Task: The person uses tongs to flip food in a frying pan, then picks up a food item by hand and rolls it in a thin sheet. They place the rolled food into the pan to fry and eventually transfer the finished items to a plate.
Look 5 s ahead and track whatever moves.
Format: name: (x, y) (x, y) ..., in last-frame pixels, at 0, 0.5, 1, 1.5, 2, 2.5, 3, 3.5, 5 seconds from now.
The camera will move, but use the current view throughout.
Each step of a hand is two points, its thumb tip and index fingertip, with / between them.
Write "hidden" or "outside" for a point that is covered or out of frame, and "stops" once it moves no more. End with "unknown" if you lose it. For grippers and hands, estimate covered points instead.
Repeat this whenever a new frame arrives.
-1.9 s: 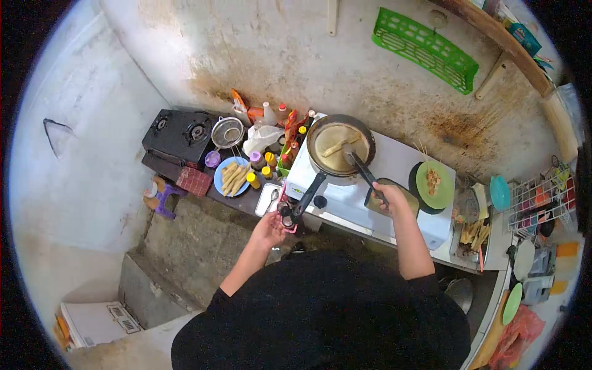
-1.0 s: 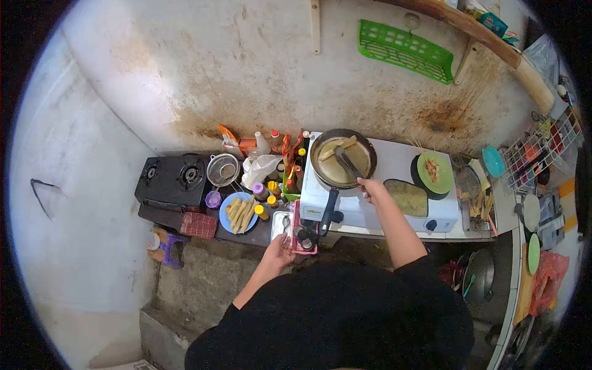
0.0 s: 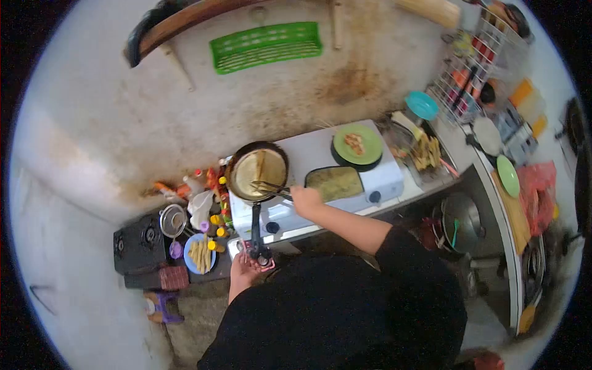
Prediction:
black and steel tongs: (273, 189) (283, 190) (283, 182) (276, 176) (264, 174) (262, 169) (283, 182) (286, 179) (295, 172)
fried spring roll: (260, 169) (257, 169) (253, 173) (253, 173) (241, 170) (245, 159) (255, 162) (254, 152) (270, 150)
left hand: (241, 251)/(245, 255) (252, 244)/(253, 247) (230, 247)/(233, 251) (230, 250)/(233, 254) (234, 264)/(237, 267) (238, 268)/(242, 271) (228, 252)/(229, 255) (234, 246)/(236, 249) (241, 250)/(241, 255)
right hand: (298, 199)/(298, 194) (300, 204)/(303, 195) (297, 201)/(307, 193) (290, 181)/(298, 185) (276, 176)/(283, 182) (278, 181)/(285, 180) (301, 200)/(306, 183) (303, 198)/(310, 180) (310, 192)/(318, 178)

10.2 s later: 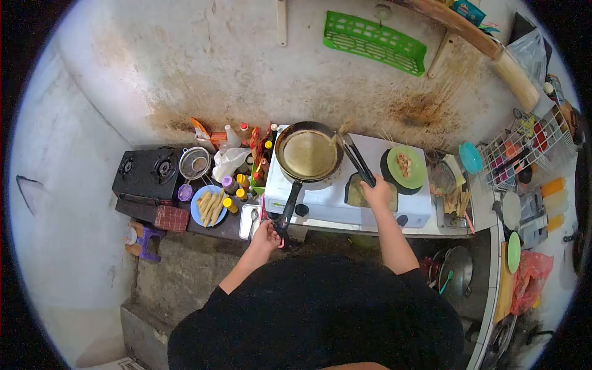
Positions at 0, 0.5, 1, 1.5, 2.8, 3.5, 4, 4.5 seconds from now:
black and steel tongs: (357, 161) (362, 163) (363, 168) (365, 173) (470, 238) (479, 225) (490, 224) (458, 202)
fried spring roll: (341, 131) (349, 134) (350, 137) (352, 142) (475, 213) (481, 209) (482, 209) hidden
left hand: (271, 220)/(269, 227) (271, 220)/(269, 225) (270, 220)/(268, 225) (269, 217)/(270, 221) (361, 234)/(359, 231) (422, 235)/(420, 234) (411, 241)/(408, 239) (401, 237)/(397, 234)
right hand: (364, 183)/(375, 177) (366, 186)/(375, 179) (367, 191)/(376, 184) (368, 197)/(379, 191) (464, 255)/(474, 255) (480, 241)/(485, 237) (491, 238)/(495, 236) (464, 224)/(465, 219)

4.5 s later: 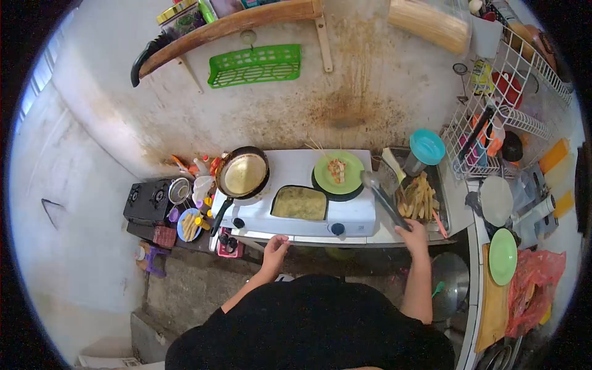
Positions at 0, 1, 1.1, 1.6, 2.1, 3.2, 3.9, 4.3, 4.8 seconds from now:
black and steel tongs: (386, 201) (362, 186) (361, 184) (280, 179) (224, 179) (211, 177) (213, 171) (219, 176) (243, 175)
wooden skewer with sausage pieces: hidden (345, 169) (346, 167) (272, 171) (239, 175) (240, 174) (242, 175) (244, 175) (247, 179)
left hand: (288, 242)/(287, 240) (275, 249)/(273, 247) (274, 249)/(273, 247) (243, 246)/(243, 245) (206, 240)/(205, 239) (202, 240)/(202, 239) (192, 245)/(192, 243) (197, 239)/(197, 237) (221, 246)/(220, 244)
right hand: (397, 228)/(404, 221) (372, 207)/(377, 205) (374, 208)/(378, 206) (306, 196)/(315, 189) (248, 189)/(255, 182) (235, 187)/(237, 178) (238, 173)/(238, 167) (247, 182)/(247, 178) (264, 198)/(275, 189)

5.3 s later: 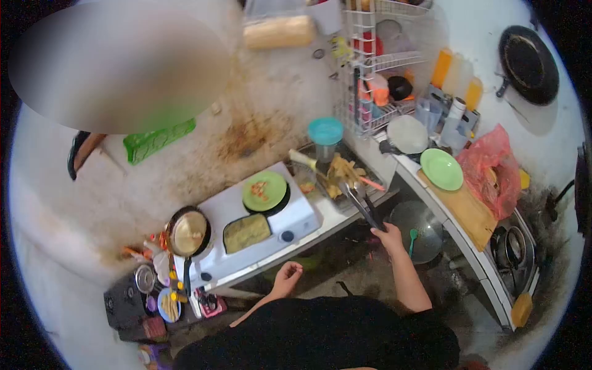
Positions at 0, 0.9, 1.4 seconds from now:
black and steel tongs: (364, 206) (338, 160) (327, 142)
left hand: (301, 270)/(300, 268) (356, 177)/(356, 176) (383, 153)/(383, 150)
right hand: (374, 230)/(382, 223) (371, 172)/(378, 169) (365, 173)/(367, 166)

